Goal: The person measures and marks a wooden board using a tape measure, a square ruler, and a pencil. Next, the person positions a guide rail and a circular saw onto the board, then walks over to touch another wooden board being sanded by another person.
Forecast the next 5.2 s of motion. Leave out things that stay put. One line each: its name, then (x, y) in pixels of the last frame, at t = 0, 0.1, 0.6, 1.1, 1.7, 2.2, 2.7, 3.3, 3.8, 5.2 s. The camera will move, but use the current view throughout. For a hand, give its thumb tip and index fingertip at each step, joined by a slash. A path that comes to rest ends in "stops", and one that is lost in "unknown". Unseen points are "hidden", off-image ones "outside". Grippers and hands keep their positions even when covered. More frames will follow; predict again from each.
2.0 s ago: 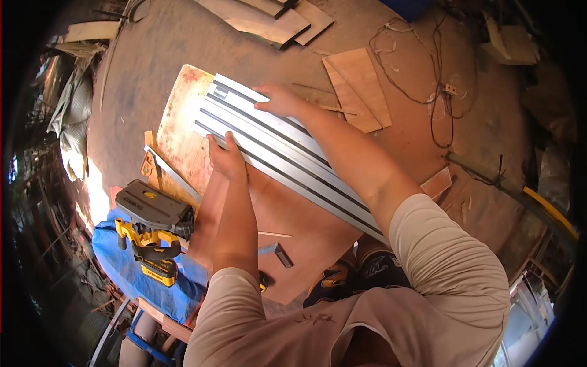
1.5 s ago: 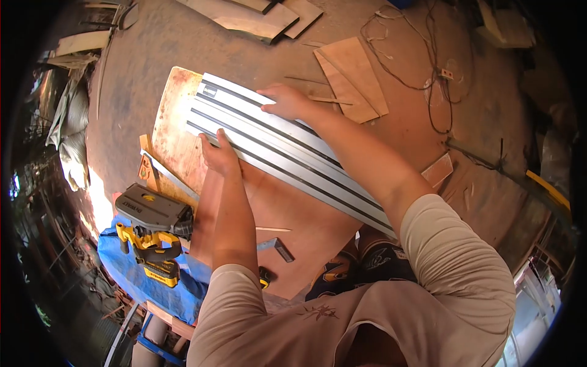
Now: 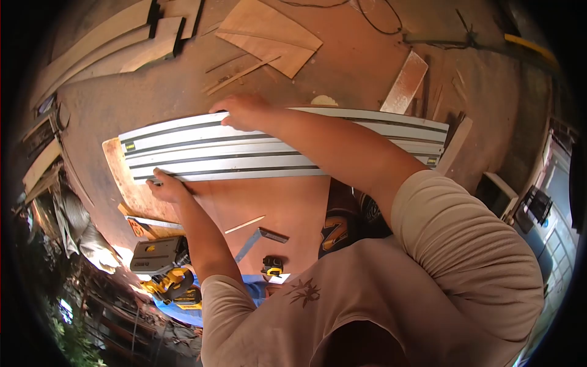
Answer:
silver guide rail with black stripes: (268, 145) (269, 144) (279, 144) (290, 143) (289, 144) (314, 143) (301, 126) (227, 179) stops
yellow and black DeWalt circular saw: (165, 273) (165, 273) (165, 273) (165, 273) (165, 273) (165, 273) (165, 273) (165, 273) (170, 268) (357, 192)
left hand: (156, 170)/(149, 181) (155, 171)/(147, 184) (261, 162)/(218, 134) (259, 161)/(214, 134) (262, 162)/(215, 135) (253, 160)/(217, 135) (272, 157)/(238, 129) (272, 250)/(239, 260) (274, 268)/(238, 275) (233, 206)/(194, 202)
right hand: (224, 124)/(214, 113) (225, 124)/(215, 113) (224, 125)/(215, 113) (283, 115)/(277, 107) (335, 114)/(331, 106) (289, 142)/(281, 128) (313, 217)/(291, 206) (271, 294)/(251, 288) (189, 313)/(180, 303) (401, 246)/(386, 219)

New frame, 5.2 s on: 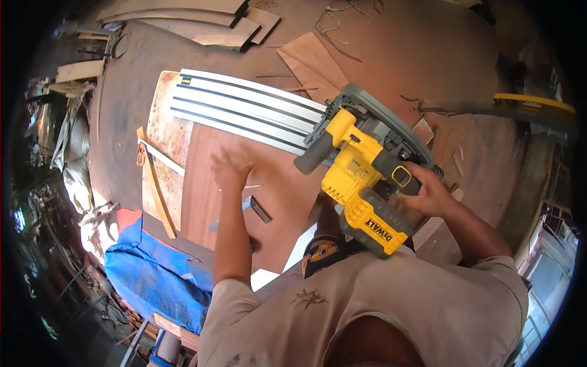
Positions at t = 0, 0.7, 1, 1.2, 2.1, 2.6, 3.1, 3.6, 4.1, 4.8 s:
silver guide rail with black stripes: (289, 122) (311, 116) (308, 116) (307, 116) (314, 116) (312, 117) (314, 118) (313, 118) (314, 115) (319, 117)
yellow and black DeWalt circular saw: (369, 165) (372, 166) (369, 165) (371, 164) (377, 167) (375, 165) (382, 163) (380, 166) (376, 162) (370, 164)
left hand: (252, 169)/(222, 149) (287, 136)/(267, 101) (286, 137)/(266, 102) stops
right hand: (401, 197)/(392, 168) (407, 191)/(396, 167) (407, 190)/(394, 168) (407, 189)/(395, 166) (414, 191)/(402, 170) (408, 186)/(399, 166) (422, 191)/(408, 174) (413, 192)/(402, 175) (399, 185)/(390, 167) (392, 192)/(382, 168)

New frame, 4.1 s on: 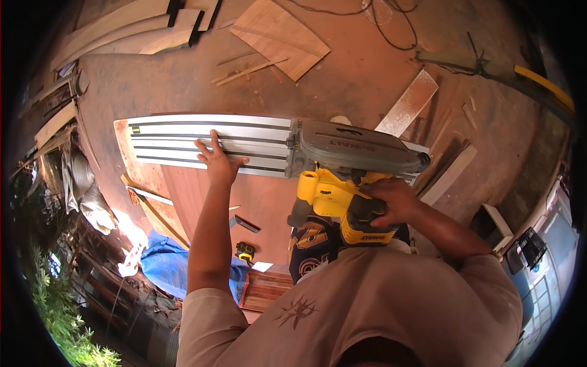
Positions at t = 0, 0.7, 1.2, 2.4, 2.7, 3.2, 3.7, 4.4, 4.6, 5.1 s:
silver guide rail with black stripes: (263, 146) (269, 149) (265, 148) (250, 131) (244, 123) (230, 128) (320, 144) stops
yellow and black DeWalt circular saw: (353, 179) (350, 175) (343, 175) (306, 169) (300, 169) (295, 177) (289, 181) (279, 184) (273, 208) (252, 288)
left hand: (245, 161)/(211, 131) (246, 162)/(214, 131) (247, 162)/(215, 131) (235, 164)/(222, 131) (233, 166)/(219, 134) (218, 178)/(208, 142) (208, 206)/(182, 214) unknown
right hand: (371, 229)/(366, 194) (366, 228)/(358, 192) (354, 227)/(352, 196) (319, 208)/(328, 180) (312, 206)/(323, 179) (309, 224)/(314, 193) (305, 238)/(309, 205) (294, 247)/(299, 220) (295, 279)/(298, 252) (281, 341)/(278, 337)

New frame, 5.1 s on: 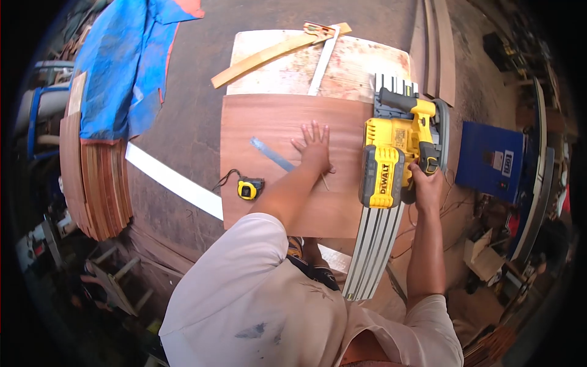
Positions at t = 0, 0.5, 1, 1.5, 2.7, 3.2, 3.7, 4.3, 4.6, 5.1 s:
silver guide rail with black stripes: (390, 188) (390, 188) (390, 188) (390, 188) (436, 224) (417, 244) (414, 263) (411, 279) (410, 285) (414, 290)
yellow and black DeWalt circular saw: (404, 147) (297, 38) (266, 42) (271, 46) stops
left hand: (332, 170)/(324, 126) (278, 151)/(258, 116) (279, 147)/(259, 111) unknown
right hand: (413, 163)/(415, 161) (290, 37)/(294, 37) (252, 38)/(254, 39) (297, 72)/(308, 59) (434, 282)/(425, 284) (443, 245)/(441, 240) (394, 249)/(396, 239) (365, 258)/(366, 252) (421, 273)/(422, 272) (426, 276)/(424, 276)

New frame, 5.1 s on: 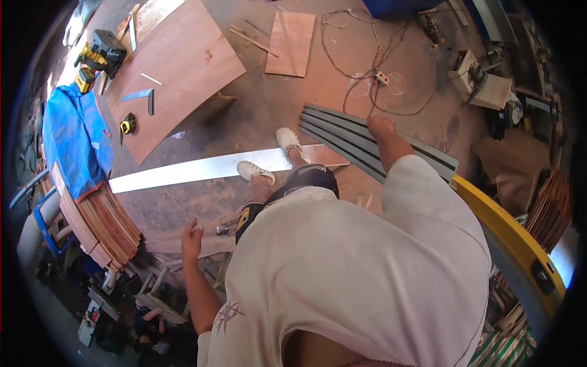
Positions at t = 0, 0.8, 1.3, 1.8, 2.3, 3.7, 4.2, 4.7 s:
silver guide rail with black stripes: (371, 149) (293, 138) hidden hidden hidden hidden hidden hidden
left hand: (202, 229)/(195, 219) (216, 258)/(209, 254) (214, 262)/(213, 261) (208, 276)/(212, 274) (179, 290)/(186, 289) (170, 314)/(173, 313) (175, 316)/(176, 314) (181, 314)/(181, 312)
right hand: (373, 124)/(374, 125) (258, 121)/(264, 123) (191, 143)/(202, 132) (148, 178)/(153, 168) (112, 246)/(111, 240) (113, 274)/(113, 272) (140, 289)/(140, 288) (148, 305)/(149, 304)

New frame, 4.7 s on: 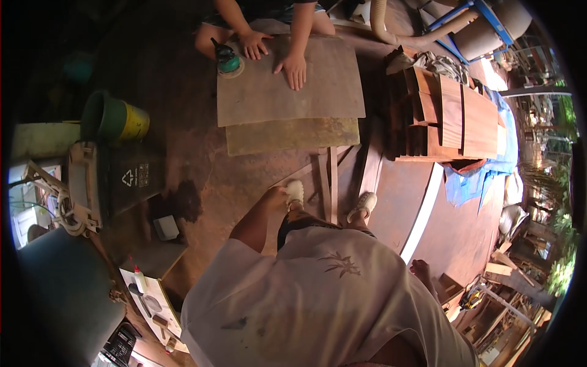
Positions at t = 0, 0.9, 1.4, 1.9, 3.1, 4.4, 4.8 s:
left hand: (289, 198)/(286, 193) (306, 163)/(298, 149) (309, 124)/(292, 108) unknown
right hand: (413, 260)/(412, 265) (412, 288)/(411, 291) (405, 316)/(403, 319) (403, 307)/(400, 311) (401, 272)/(400, 276) (404, 268)/(403, 271) (405, 264)/(403, 268)

